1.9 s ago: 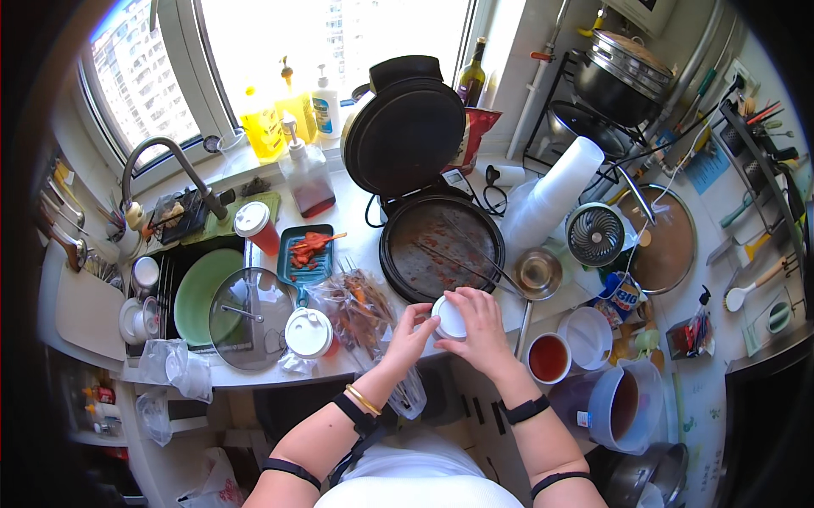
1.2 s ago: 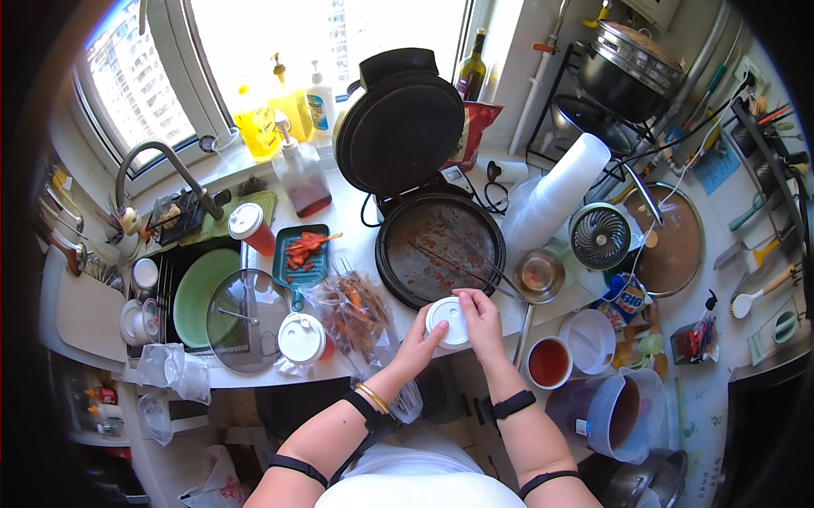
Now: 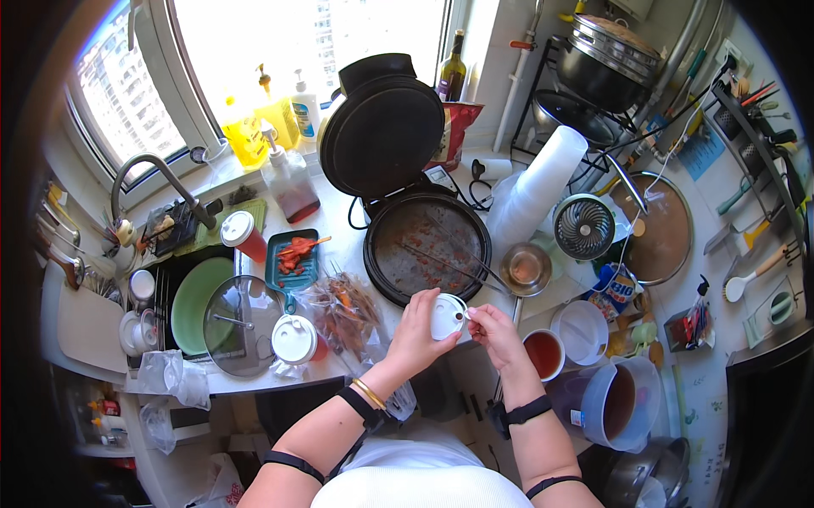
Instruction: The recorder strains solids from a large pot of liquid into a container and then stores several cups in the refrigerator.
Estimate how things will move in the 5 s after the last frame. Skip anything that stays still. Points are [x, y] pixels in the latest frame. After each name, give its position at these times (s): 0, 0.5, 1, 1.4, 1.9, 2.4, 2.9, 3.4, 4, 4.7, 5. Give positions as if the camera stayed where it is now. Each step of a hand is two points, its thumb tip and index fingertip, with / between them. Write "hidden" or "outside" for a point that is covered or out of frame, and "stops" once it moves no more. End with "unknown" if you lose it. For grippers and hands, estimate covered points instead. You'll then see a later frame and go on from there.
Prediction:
lidded plastic cup of red drink: [446, 317] [446, 319] [445, 318] [425, 325] [430, 323] [430, 322] [425, 339] [326, 419] [359, 410] [386, 383] [421, 337]
left hand: [457, 333]/[436, 290] [457, 334]/[439, 291] [460, 339]/[428, 285] [426, 363]/[407, 326] [386, 404]/[379, 378] [349, 428]/[340, 405] [337, 430]/[342, 415] [335, 388]/[361, 384] [251, 400]/[276, 373] [279, 414]/[290, 405] [296, 421]/[300, 409]
right hand: [471, 311]/[472, 316] [459, 313]/[469, 315] [454, 308]/[467, 295] [420, 323]/[427, 297] [422, 335]/[432, 292] [433, 328]/[442, 286] [436, 336]/[446, 297] [313, 430]/[314, 390] [399, 393]/[387, 382] [414, 368]/[423, 339] [430, 333]/[441, 293]

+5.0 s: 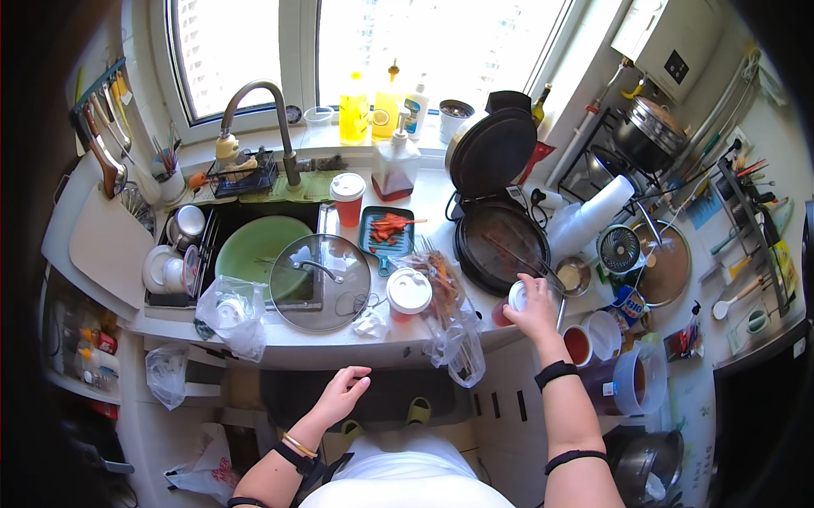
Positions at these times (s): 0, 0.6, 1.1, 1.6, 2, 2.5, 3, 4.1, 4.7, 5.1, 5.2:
lidded plastic cup of red drink: [408, 293] [408, 293] [426, 308] [425, 323] [445, 327] [389, 290] [396, 284] stops
lidded plastic cup of red drink: [347, 198] [347, 198] [347, 198] [347, 198] [347, 198] [347, 198] [347, 198] [327, 261] [418, 350] [439, 353] [443, 351]
crumpled white tissue: [371, 323] [371, 323] [371, 323] [371, 323] [371, 323] [371, 323] [371, 323] [371, 323] [378, 327] [387, 325] [426, 347]
left hand: [366, 381]/[368, 371] [379, 382]/[378, 372] [354, 399]/[354, 389] [357, 403]/[359, 394] [342, 407]/[345, 398] [324, 408]/[325, 399] [320, 382]/[321, 374] [310, 295]/[339, 296] [375, 338]/[380, 319] [388, 331]/[389, 325] [417, 344]/[419, 335]
right hand: [508, 308]/[521, 277] [417, 306]/[427, 266] [441, 300]/[450, 285] [447, 319]/[459, 299] [463, 316]/[470, 303] [391, 293]/[395, 260] [362, 223]/[370, 188] [340, 264]/[339, 223] [425, 358]/[432, 317] [447, 362]/[455, 323] [447, 362]/[453, 322]

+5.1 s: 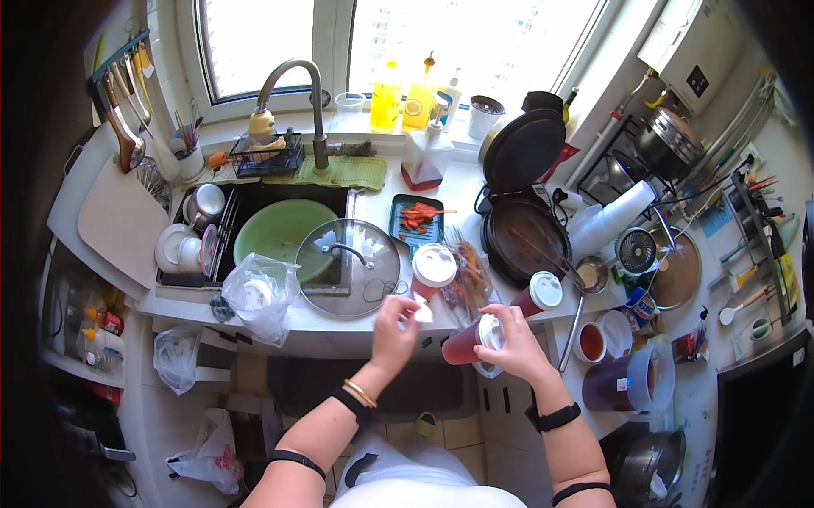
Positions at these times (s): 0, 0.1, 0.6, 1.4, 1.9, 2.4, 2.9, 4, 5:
lidded plastic cup of red drink: [473, 340] [478, 339] [473, 334] [442, 358] [477, 344] [440, 337] [400, 315] [392, 304] [399, 303]
crumpled white tissue: [421, 311] [463, 334] [446, 346] [440, 384] [395, 398] [378, 405] [360, 387] [389, 356] [493, 380]
left hand: [420, 318]/[421, 312] [451, 331]/[453, 322] [446, 347]/[444, 340] [437, 343]/[452, 348] [386, 379]/[397, 384] [367, 386]/[377, 393] [350, 369]/[361, 374] [380, 337]/[390, 338] [481, 387]/[489, 371]
right hand: [480, 350]/[488, 312] [479, 349]/[486, 310] [479, 347]/[486, 307] [461, 383]/[449, 337] [507, 341]/[502, 323] [448, 348]/[461, 308] [402, 332]/[396, 292] [397, 320]/[388, 278] [490, 371]/[483, 366]

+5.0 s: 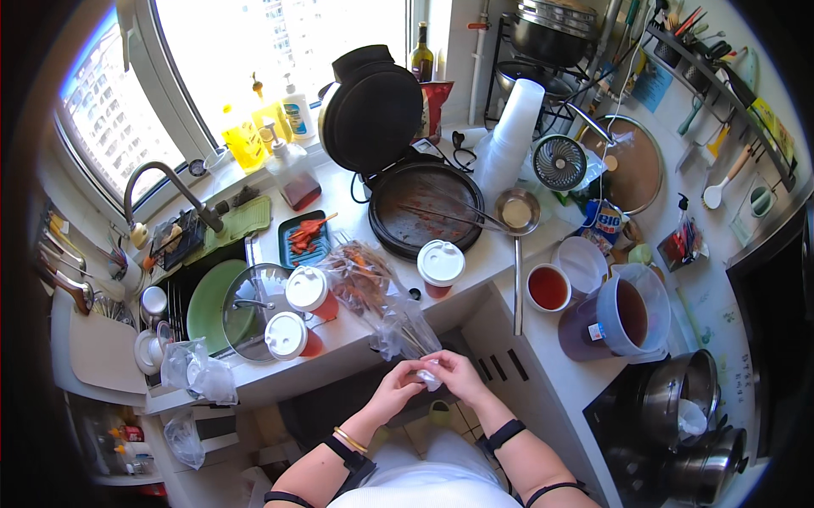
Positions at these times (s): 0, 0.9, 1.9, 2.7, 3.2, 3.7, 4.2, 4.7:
crumpled white tissue: [429, 376] [474, 262] stops
left hand: [422, 385]/[426, 366] [417, 384]/[422, 376] [254, 434]/[260, 437] [320, 446]/[317, 445] [406, 423]/[401, 417] [441, 423]/[436, 416] [497, 417]/[494, 409] [523, 458]/[519, 448]
right hand: [428, 365]/[422, 361] [422, 310]/[417, 301] [312, 440]/[309, 437] [412, 418]/[415, 413] [511, 400]/[512, 397] [534, 401]/[533, 398] [644, 441]/[627, 435] [672, 429]/[660, 440]

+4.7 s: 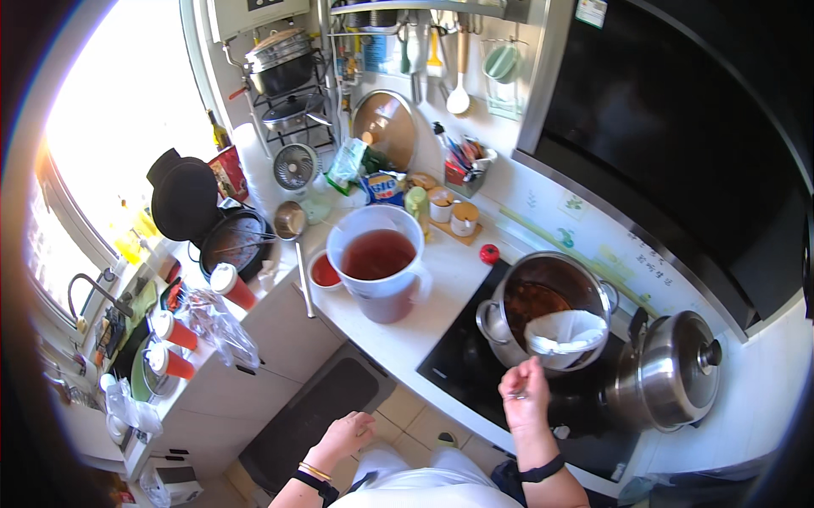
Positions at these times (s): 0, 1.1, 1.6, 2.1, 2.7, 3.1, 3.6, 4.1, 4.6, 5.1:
white cloth strainer with metal handle: [565, 335] [604, 276] [598, 272] [591, 269] [583, 266] [586, 261] [585, 258] [588, 229] [430, 198] [404, 247]
translucent plastic pitcher: [379, 262] [379, 262] [379, 262] [379, 262] [377, 264] [390, 272] [407, 273] [409, 273] [412, 291] [412, 291]
left hand: [374, 431]/[371, 422] [405, 455]/[402, 445] [409, 451]/[406, 437] [429, 272]/[414, 268] [402, 281]/[411, 288] [385, 299]/[398, 311] [381, 300]/[392, 315] [384, 299]/[392, 311] [372, 334]/[365, 328] [369, 326]/[383, 329]
right hand: [538, 356]/[526, 374] [564, 366]/[554, 391] [561, 362]/[550, 386] [558, 361]/[551, 386] [554, 361]/[546, 388] [554, 358]/[547, 383] [554, 356]/[549, 380] [560, 342]/[554, 368] [433, 336]/[436, 364] [394, 343]/[400, 369]

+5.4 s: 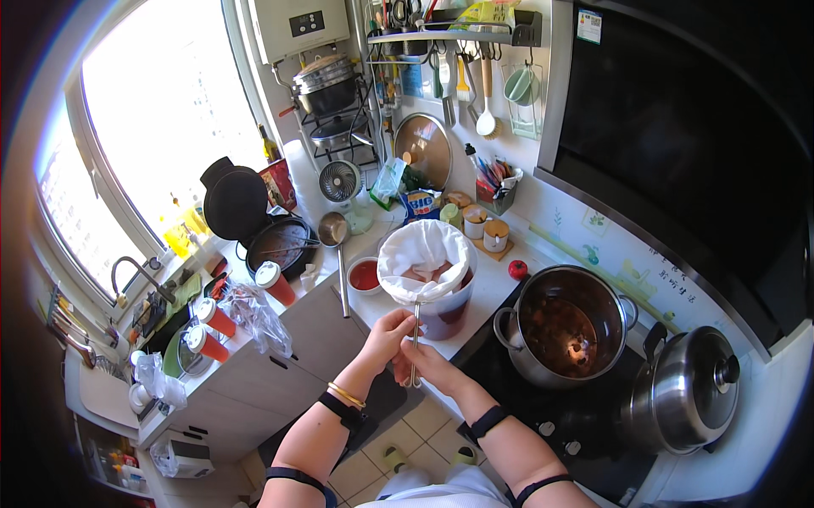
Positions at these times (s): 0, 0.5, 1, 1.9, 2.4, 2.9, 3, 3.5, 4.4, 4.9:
open steel pot with two handles: [566, 326] [566, 326] [566, 326] [568, 322] [561, 316] [554, 271] [548, 259] [524, 231] [495, 211] [503, 211]
left hand: [413, 317]/[419, 326] [413, 314]/[417, 321] [404, 391]/[407, 394] [480, 343]/[488, 357] [489, 380]/[495, 402] [491, 351]/[499, 370] [490, 341]/[495, 358] [480, 318]/[485, 336] [480, 325]/[480, 333] unknown
right hand: [405, 340]/[397, 364] [472, 371]/[459, 392] [610, 380]/[605, 375] [632, 286]/[627, 281] [606, 236]/[602, 235] [589, 183]/[588, 181] [583, 172]/[583, 170] [546, 143]/[551, 145] [497, 127]/[506, 121] [482, 127]/[493, 119]

